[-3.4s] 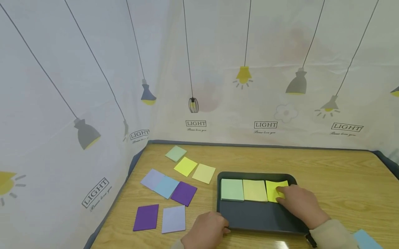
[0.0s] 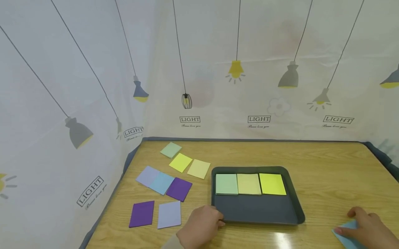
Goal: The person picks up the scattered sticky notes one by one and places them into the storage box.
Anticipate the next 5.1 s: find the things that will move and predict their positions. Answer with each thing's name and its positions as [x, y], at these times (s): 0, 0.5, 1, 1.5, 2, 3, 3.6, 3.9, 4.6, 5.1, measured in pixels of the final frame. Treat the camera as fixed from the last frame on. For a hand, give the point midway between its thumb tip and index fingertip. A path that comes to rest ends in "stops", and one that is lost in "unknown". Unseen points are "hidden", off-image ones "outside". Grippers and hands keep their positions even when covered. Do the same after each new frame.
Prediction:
light blue sticky note: hidden [346, 234] [324, 215] [303, 198] [282, 200] [277, 209] stops

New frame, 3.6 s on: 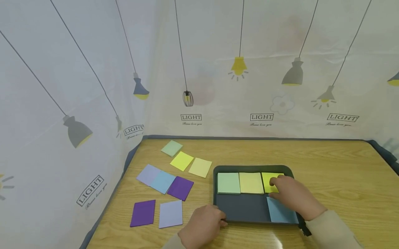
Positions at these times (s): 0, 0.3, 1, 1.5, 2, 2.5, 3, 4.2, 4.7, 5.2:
left hand: [224, 220] [225, 220] [224, 220] [225, 219] [225, 219] [225, 219] [226, 221] [211, 182] [205, 165] [206, 165]
right hand: [267, 191] [264, 188] [262, 189] [280, 197] [285, 217] [291, 225] stops

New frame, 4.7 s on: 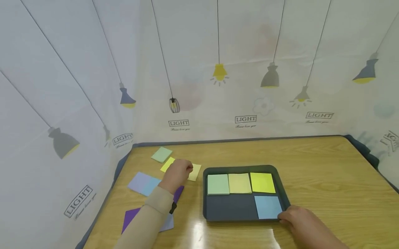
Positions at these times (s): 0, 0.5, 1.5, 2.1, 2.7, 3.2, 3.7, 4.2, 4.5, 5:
pale yellow sticky note: [194, 172] [194, 172] [193, 172] [189, 172] [184, 170] [200, 166] [225, 177] [232, 180] [236, 181] [240, 181]
left hand: [194, 168] [195, 168] [195, 168] [190, 162] [186, 159] [199, 155] [223, 164] [229, 167] [233, 168] [236, 169]

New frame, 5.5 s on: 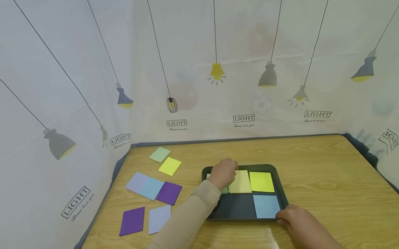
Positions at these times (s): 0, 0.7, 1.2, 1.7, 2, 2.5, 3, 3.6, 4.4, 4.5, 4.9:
left hand: [235, 170] [236, 172] [233, 172] [225, 169] [212, 166] [190, 166] [178, 165] [170, 161] [170, 165] [170, 164] [170, 161]

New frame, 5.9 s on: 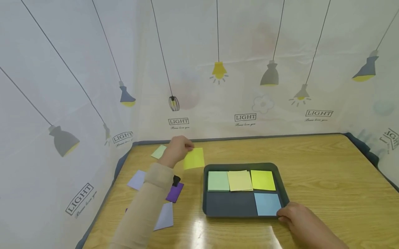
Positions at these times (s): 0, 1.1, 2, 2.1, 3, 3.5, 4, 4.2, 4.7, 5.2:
bright yellow sticky note: [194, 158] [252, 175] [265, 180] stops
left hand: [195, 147] [249, 164] [259, 169] [259, 169] [260, 171] [259, 170] [251, 171] [241, 173] [212, 179] [191, 183]

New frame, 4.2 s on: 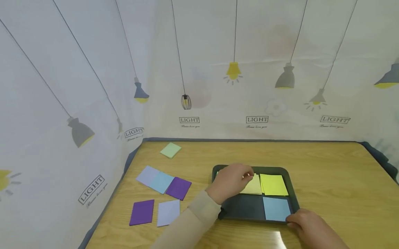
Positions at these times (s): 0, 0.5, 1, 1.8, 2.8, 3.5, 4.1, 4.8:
dark purple sticky note: [178, 188] [178, 188] [178, 188] [182, 189] [182, 188] [183, 187] [188, 186] [203, 184]
left hand: [251, 175] [221, 179] [199, 182] [188, 184] [188, 182] [187, 175] [193, 173] [206, 171]

